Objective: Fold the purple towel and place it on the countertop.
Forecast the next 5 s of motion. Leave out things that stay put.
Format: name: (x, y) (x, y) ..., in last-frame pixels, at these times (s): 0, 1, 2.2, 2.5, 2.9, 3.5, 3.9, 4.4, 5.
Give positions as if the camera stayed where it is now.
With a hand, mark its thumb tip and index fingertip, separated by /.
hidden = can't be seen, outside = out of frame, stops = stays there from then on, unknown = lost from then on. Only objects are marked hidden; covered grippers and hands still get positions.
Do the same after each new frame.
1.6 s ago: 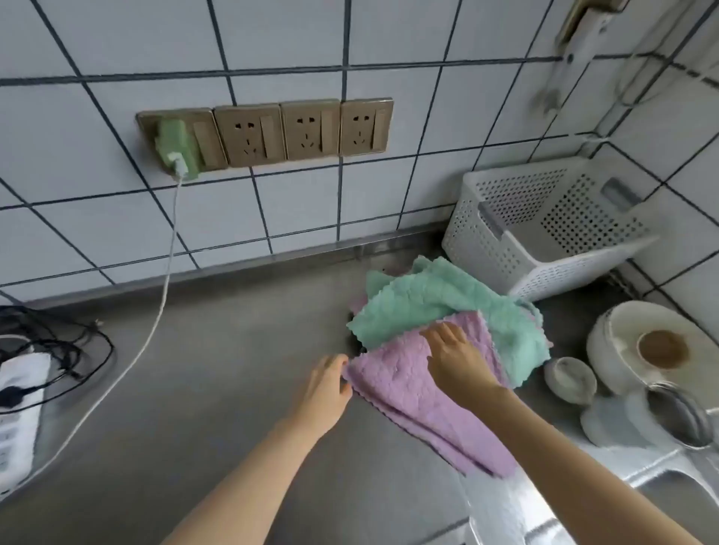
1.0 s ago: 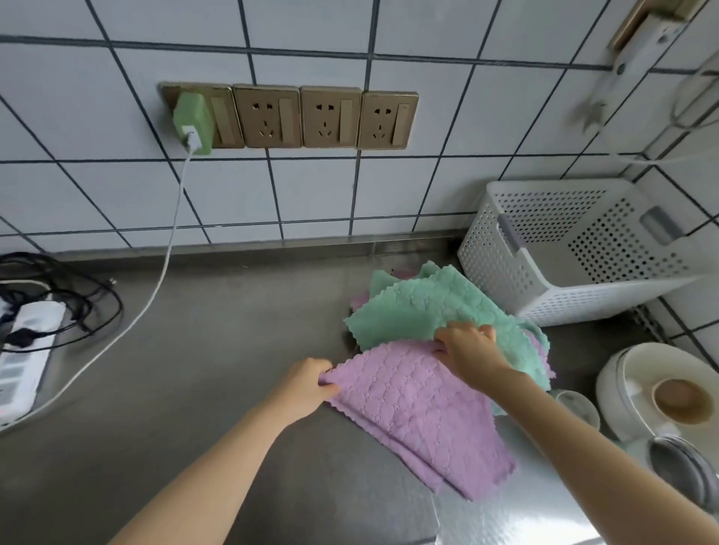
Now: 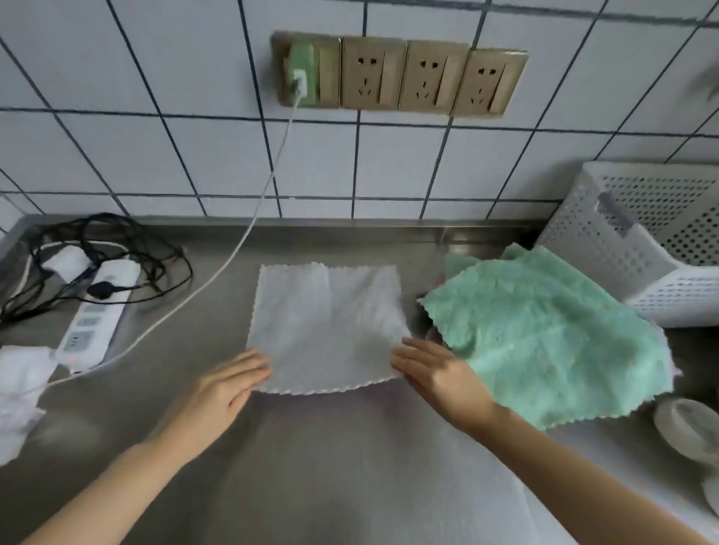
purple and grey towel: (328, 328) (327, 503) (333, 418) (328, 465) (327, 477) outside (332, 439) (333, 425) (329, 475)
left hand: (245, 399)/(270, 375) outside (229, 346)/(242, 327) (292, 469)/(300, 418) outside/(280, 524) outside (233, 418)/(232, 432) (238, 407)/(227, 406) outside/(317, 486)
right hand: (403, 369)/(395, 365) (425, 537)/(408, 487) (407, 340)/(405, 334) (378, 458)/(376, 415) (430, 536)/(414, 511) outside (419, 407)/(428, 429) (420, 397)/(428, 408) (397, 528)/(378, 486)

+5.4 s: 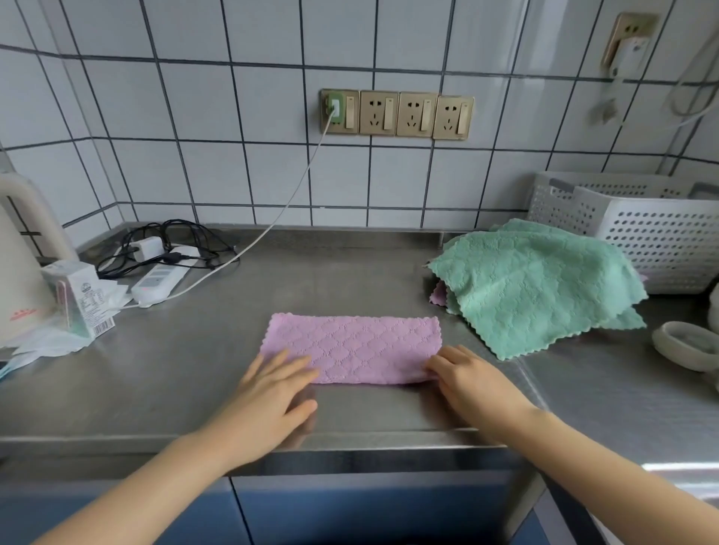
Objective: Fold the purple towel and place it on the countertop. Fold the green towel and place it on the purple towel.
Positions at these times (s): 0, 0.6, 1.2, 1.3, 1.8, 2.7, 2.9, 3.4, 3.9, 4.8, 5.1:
purple and grey towel: (353, 348) (359, 378) (332, 359) (330, 348) (325, 350) (325, 352) (325, 348) (268, 295) (224, 306) stops
left hand: (323, 404)/(322, 360) (331, 402)/(361, 384) (298, 365)/(294, 378) (301, 350)/(290, 367) (289, 339)/(278, 352) (301, 350)/(293, 326) (296, 331)/(276, 299) (239, 289)/(230, 268) (194, 303)/(195, 288) (463, 322)/(475, 305) (494, 321)/(505, 320)
right hand: (450, 384)/(435, 380) (442, 369)/(413, 355) (371, 367)/(387, 378) (361, 330)/(388, 348) (362, 314)/(367, 328) (355, 339)/(359, 321) (357, 339)/(360, 322) (312, 298)/(303, 273) (272, 304)/(263, 291) (485, 346)/(499, 331) (505, 337)/(520, 329)

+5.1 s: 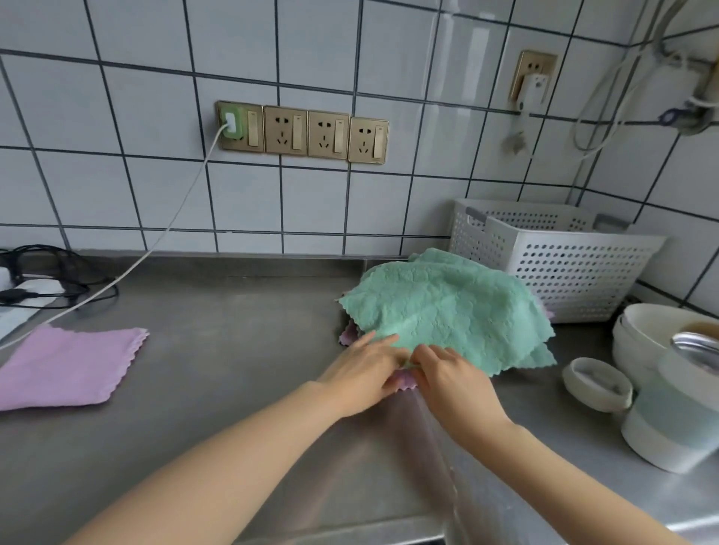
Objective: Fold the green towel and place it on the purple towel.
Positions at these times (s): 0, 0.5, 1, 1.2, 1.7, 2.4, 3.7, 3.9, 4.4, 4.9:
green and pink towel: (447, 312) (438, 284) (242, 404) (247, 456) (232, 438) (218, 427) (237, 420) (243, 427) (242, 422) (220, 426)
left hand: (399, 370)/(412, 368) (325, 263)/(342, 237) (62, 226)/(89, 225) (140, 333)/(139, 337) (178, 349)/(187, 315) (161, 523)/(205, 471) (126, 402)/(116, 397) (137, 402)/(119, 420) (129, 388)/(109, 411) outside/(201, 455)
right hand: (408, 391)/(423, 382) (509, 220)/(505, 219) (429, 210)/(427, 243) (369, 331)/(378, 343) (324, 373)/(312, 358) (301, 500)/(262, 476) (326, 382)/(333, 391) (334, 391)/(349, 405) (336, 380)/(350, 398) (284, 491)/(264, 460)

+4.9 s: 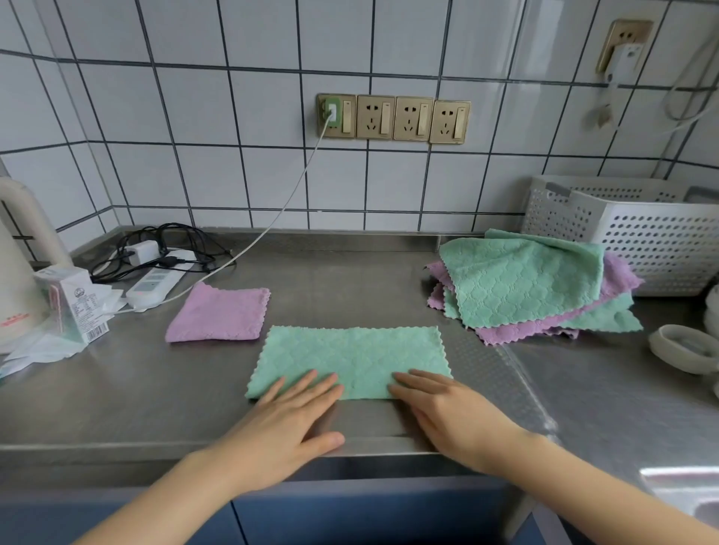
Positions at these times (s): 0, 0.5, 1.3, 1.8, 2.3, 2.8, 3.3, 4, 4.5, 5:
green and pink towel: (351, 360) (346, 363) (373, 402) (362, 363) (358, 363) (359, 366) (359, 362) (222, 299) (221, 309) (223, 309)
left hand: (340, 436)/(346, 376) (378, 436)/(371, 374) (353, 436)/(378, 408) (325, 362)/(316, 371) (317, 353)/(311, 357) (341, 368)/(325, 336) (335, 356)/(305, 342) (190, 296)/(188, 282) (188, 306)/(195, 280) (191, 294)/(206, 273)
right hand: (414, 405)/(389, 386) (447, 394)/(440, 393) (411, 443)/(388, 413) (389, 347)/(413, 363) (401, 339)/(406, 349) (388, 361)/(385, 335) (396, 360)/(400, 336) (254, 298)/(247, 282) (257, 301)/(254, 291) (285, 308)/(283, 290)

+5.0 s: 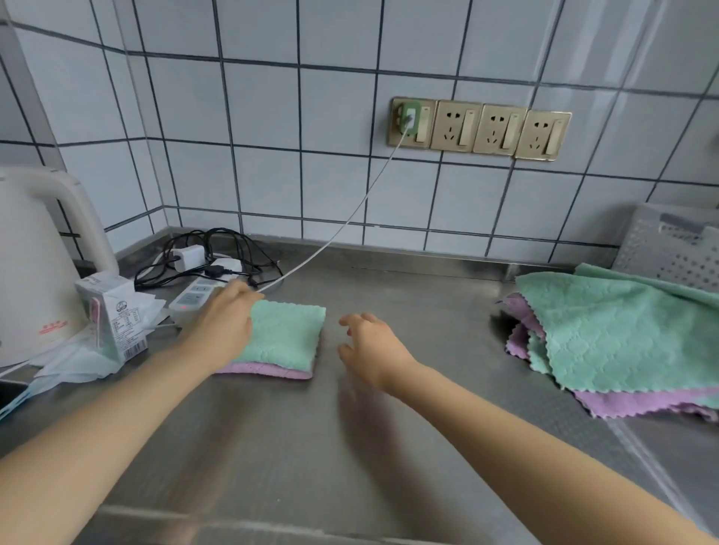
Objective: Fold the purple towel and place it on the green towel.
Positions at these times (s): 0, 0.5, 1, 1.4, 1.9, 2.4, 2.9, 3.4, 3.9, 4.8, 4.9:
green and pink towel: (624, 331) (624, 331) (600, 326) (584, 293) (542, 308) (448, 448) (433, 422) (435, 412) (440, 421) (435, 417) (433, 415)
left hand: (241, 315)/(258, 291) (506, 370)/(513, 349) (630, 410)/(628, 360) (596, 314)/(596, 313) (518, 245)/(536, 229) (373, 333)/(348, 341) (394, 381)/(405, 323) (396, 500)/(409, 451) (316, 473)/(349, 460) (337, 372)/(325, 392) (334, 367)/(325, 388)
right hand: (346, 342)/(343, 319) (611, 388)/(597, 366) outside outside/(708, 281) outside (580, 351)/(592, 367) (509, 387)/(500, 349) (520, 501)/(484, 471) (607, 533)/(567, 508) (531, 385)/(525, 392) (530, 380)/(524, 381)

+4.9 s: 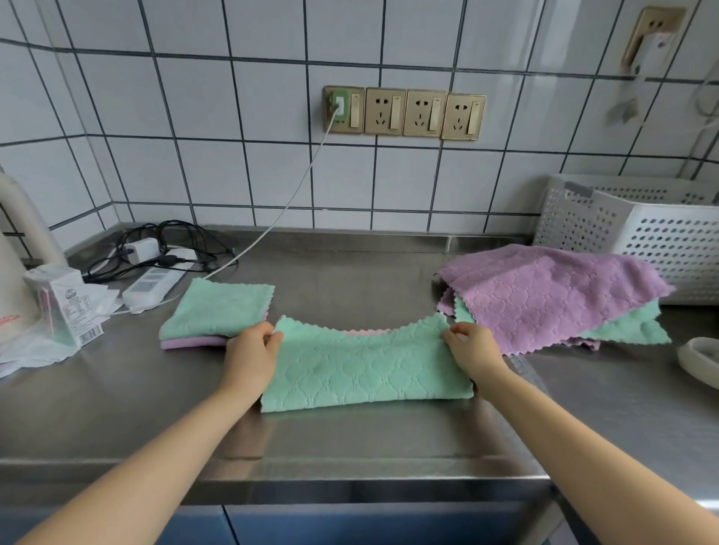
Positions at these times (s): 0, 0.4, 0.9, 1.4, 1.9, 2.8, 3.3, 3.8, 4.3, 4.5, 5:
green and pink towel: (365, 366) (364, 366) (369, 362) (365, 366) (377, 399) (346, 379) (343, 378) (336, 380) (336, 375) (323, 354) (214, 295)
left hand: (276, 334)/(265, 350) (275, 338)/(268, 354) (359, 380)/(361, 349) (364, 420)/(344, 369) (408, 437)/(417, 441) (302, 382)/(286, 402) (296, 377)/(289, 387) (317, 390)/(307, 354) (312, 368)/(277, 336) (292, 351)/(266, 310) (187, 292)/(181, 282)
right hand: (446, 330)/(444, 332) (454, 343)/(458, 348) (409, 377)/(399, 364) (455, 402)/(445, 397) (474, 392)/(438, 382) (379, 355)/(397, 373) (379, 355)/(387, 356) (368, 372)/(369, 345) (368, 370)/(379, 341) (356, 345)/(360, 320) (248, 294)/(246, 273)

